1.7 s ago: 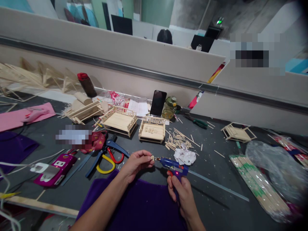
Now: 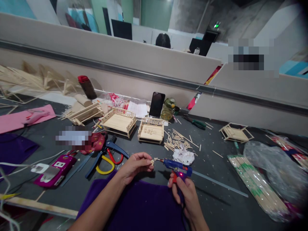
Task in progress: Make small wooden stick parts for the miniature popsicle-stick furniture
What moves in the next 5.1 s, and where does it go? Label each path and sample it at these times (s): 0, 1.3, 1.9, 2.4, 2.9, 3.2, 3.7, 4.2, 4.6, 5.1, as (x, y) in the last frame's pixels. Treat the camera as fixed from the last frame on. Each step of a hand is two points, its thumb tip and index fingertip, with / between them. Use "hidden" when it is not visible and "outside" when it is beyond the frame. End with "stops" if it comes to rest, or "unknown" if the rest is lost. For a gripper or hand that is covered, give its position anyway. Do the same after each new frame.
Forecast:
blue hot glue gun: (177, 167) (194, 167) stops
small glued wooden stick assembly: (154, 161) (140, 153) (147, 157) stops
left hand: (152, 162)/(151, 160) (140, 153)/(139, 151) (147, 156)/(146, 155) stops
right hand: (177, 176)/(170, 178) (149, 158)/(146, 159) (155, 156)/(154, 156) (154, 157)/(153, 157) stops

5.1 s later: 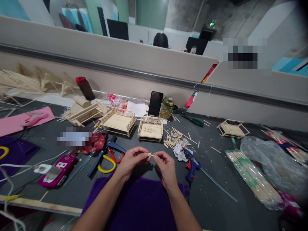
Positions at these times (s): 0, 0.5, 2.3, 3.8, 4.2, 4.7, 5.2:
short wooden stick piece: (152, 155) (152, 155) (165, 154) (159, 155) (160, 157) (161, 158) (163, 158)
left hand: (149, 154)/(148, 153) (149, 153)/(148, 153) (147, 152)/(145, 151) (158, 155)/(161, 154) (159, 157)/(159, 160) (162, 157)/(160, 161) (163, 157)/(161, 162)
right hand: (154, 156)/(153, 157) (154, 156)/(154, 157) (165, 155)/(164, 155) (164, 158)/(160, 157) (164, 157)/(161, 159) (164, 155)/(161, 159) (167, 157)/(164, 161)

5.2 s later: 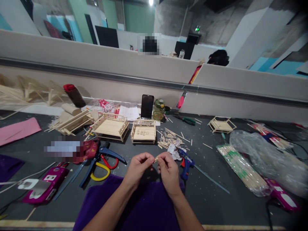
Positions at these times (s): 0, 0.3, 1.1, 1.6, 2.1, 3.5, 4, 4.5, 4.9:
short wooden stick piece: (156, 159) (156, 160) (150, 160) (151, 163) (151, 166) (149, 161) (152, 163) stops
left hand: (156, 158)/(154, 163) (155, 158)/(156, 162) (151, 159)/(149, 159) (152, 162)/(149, 164) (153, 164)/(150, 168) (151, 160)/(149, 159) (152, 161)/(150, 162) (154, 163)/(152, 164) (150, 163)/(149, 165)
right hand: (159, 157)/(157, 162) (160, 155)/(158, 159) (157, 160)/(153, 159) (154, 164)/(151, 167) (152, 167)/(152, 170) (188, 165)/(190, 183) (153, 164)/(149, 161) (153, 162)/(153, 165) (152, 162)/(151, 164)

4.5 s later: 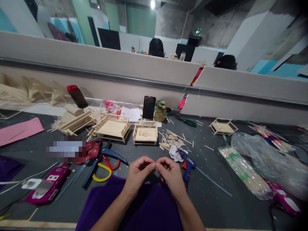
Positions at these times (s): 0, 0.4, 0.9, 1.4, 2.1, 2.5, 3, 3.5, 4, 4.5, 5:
blue hot glue gun: (189, 162) (189, 162) (189, 162) (189, 162) (189, 162) (189, 162) (189, 162) (189, 162) (189, 162) (189, 163) (200, 158)
short wooden stick piece: (155, 164) (154, 165) (154, 168) (145, 190) hidden hidden hidden hidden hidden hidden hidden
crumpled white paper: (176, 153) (176, 153) (176, 153) (176, 153) (176, 153) (176, 153) (176, 153) (176, 153) (176, 153) (176, 153) (185, 146)
left hand: (157, 164)/(155, 165) (153, 164)/(152, 166) (154, 166)/(152, 168) (144, 158)/(145, 156) (143, 166)/(147, 160) (143, 165)/(146, 163) (144, 165)/(147, 161) (144, 164)/(147, 161) (143, 163)/(145, 163) (149, 165)/(148, 158) (144, 161)/(146, 157)
right hand: (156, 163)/(156, 166) (155, 163)/(154, 166) (156, 167)/(154, 171) (161, 168)/(160, 173) (157, 172)/(153, 173) (157, 164)/(154, 165) (153, 163)/(151, 165) (151, 163)/(150, 165) (169, 167)/(171, 172) (186, 171)/(189, 176) (197, 168)/(196, 169)

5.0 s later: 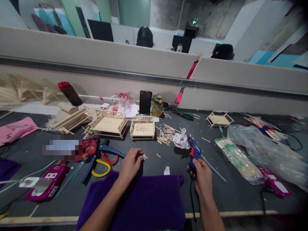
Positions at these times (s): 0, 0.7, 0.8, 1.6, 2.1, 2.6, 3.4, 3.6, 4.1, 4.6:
blue hot glue gun: (195, 150) (199, 152) (197, 153) (166, 152) (162, 157) (159, 159) stops
crumpled white paper: (181, 139) (179, 148) stops
left hand: (141, 156)/(143, 152) (147, 155)/(148, 154) (143, 156)/(144, 156) (140, 157)/(143, 155) (145, 158)/(144, 161) (144, 158)/(144, 162) stops
right hand: (193, 159)/(192, 160) (193, 161)/(195, 155) (190, 161)/(191, 155) (162, 160)/(163, 156) (160, 166)/(160, 162) (159, 168)/(159, 160) (159, 167)/(158, 162) stops

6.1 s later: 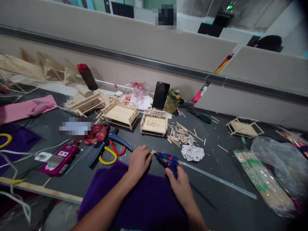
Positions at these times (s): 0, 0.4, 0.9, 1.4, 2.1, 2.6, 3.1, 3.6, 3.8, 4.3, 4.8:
blue hot glue gun: (168, 160) (169, 159) (172, 159) (205, 156) (203, 161) stops
right hand: (168, 168)/(168, 162) (169, 168)/(169, 163) (170, 168)/(169, 165) (205, 160)/(202, 169) (161, 154)/(158, 155) (159, 153)/(157, 154) (159, 153)/(156, 154) (159, 154)/(156, 154) (159, 153)/(156, 154) (171, 156)/(168, 157) (171, 158)/(170, 160)

